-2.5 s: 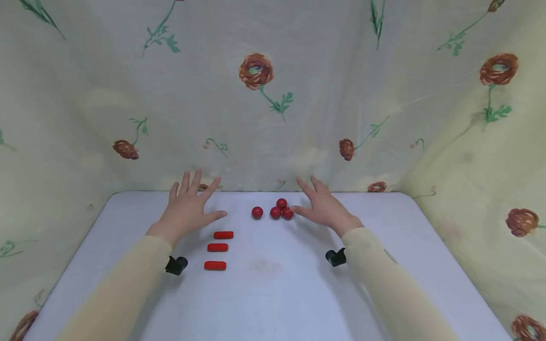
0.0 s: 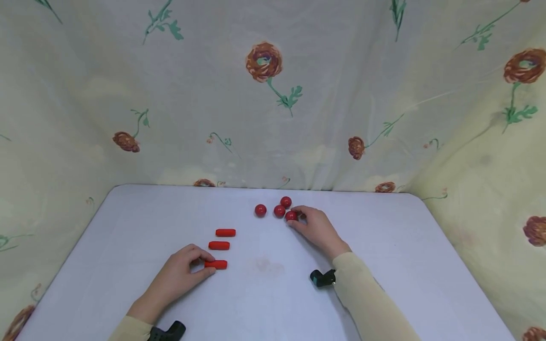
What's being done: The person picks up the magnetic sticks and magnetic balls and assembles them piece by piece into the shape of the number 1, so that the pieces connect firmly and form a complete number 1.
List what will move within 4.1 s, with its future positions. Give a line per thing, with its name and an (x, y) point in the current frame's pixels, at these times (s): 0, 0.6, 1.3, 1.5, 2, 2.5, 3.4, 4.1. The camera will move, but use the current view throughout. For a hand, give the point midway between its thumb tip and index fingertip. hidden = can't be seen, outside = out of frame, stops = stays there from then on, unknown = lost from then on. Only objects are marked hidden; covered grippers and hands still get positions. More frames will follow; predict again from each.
red magnetic stick: (216, 264) (216, 264) (216, 263) (215, 263) (215, 262) (219, 260) (250, 254) (268, 243)
left hand: (224, 260) (224, 259) (224, 259) (224, 258) (224, 259) (229, 257) (259, 251) (275, 241)

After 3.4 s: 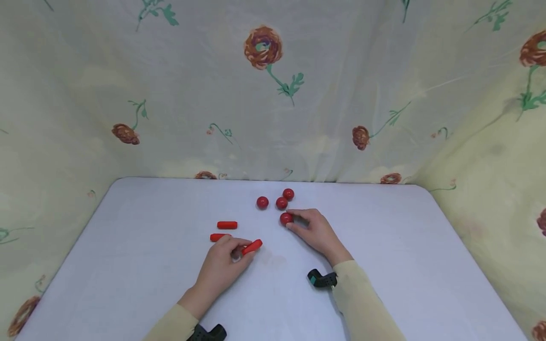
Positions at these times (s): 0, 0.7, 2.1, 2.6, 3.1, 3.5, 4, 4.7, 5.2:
red magnetic stick: (252, 247) (270, 236) (271, 233) (272, 233) stops
left hand: (260, 244) (277, 234) (278, 231) (279, 232) (279, 233) (279, 234) (279, 234) (276, 229) (262, 208)

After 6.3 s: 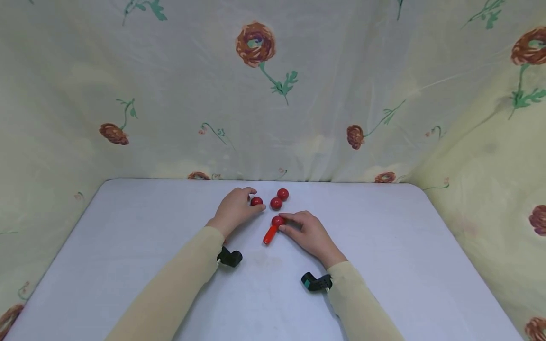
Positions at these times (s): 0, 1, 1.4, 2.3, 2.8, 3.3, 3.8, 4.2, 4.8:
red magnetic ball: (256, 202) (246, 200) (242, 211) (250, 243) (252, 249) (254, 252) (256, 255) (257, 253) (259, 252)
left hand: (266, 199) (258, 199) (254, 210) (262, 238) (263, 244) (265, 247) stops

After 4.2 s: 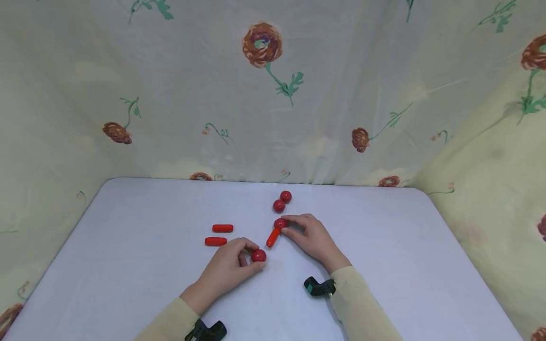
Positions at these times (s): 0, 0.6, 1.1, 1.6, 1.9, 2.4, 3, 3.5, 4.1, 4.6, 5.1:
left hand: (269, 252) (271, 250) (272, 249) (273, 248) (273, 249) (273, 250) (274, 251) (272, 251) (229, 239) stops

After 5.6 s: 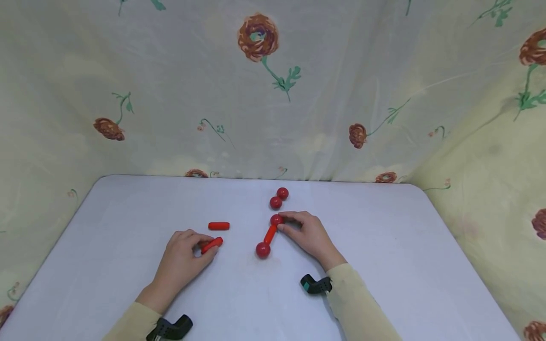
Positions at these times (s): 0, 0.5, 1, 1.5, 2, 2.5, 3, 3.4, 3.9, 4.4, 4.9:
red magnetic stick: (212, 245) (213, 246) (222, 252) (228, 255) (234, 258) (240, 262) (245, 265) (249, 264) stops
left hand: (224, 240) (226, 242) (234, 247) (240, 250) (246, 253) (251, 256) (256, 259) stops

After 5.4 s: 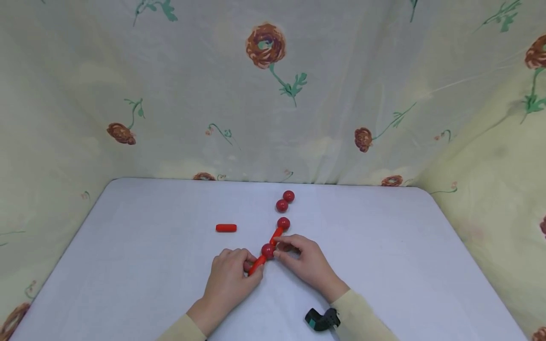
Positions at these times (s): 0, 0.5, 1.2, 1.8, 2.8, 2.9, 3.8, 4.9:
red magnetic ball: (282, 206) (282, 206) (282, 206) (282, 206) (282, 206) (281, 205) (264, 201) (234, 264)
left hand: (266, 259) (266, 259) (266, 259) (268, 258) (284, 201) (287, 202) (274, 200) (246, 258)

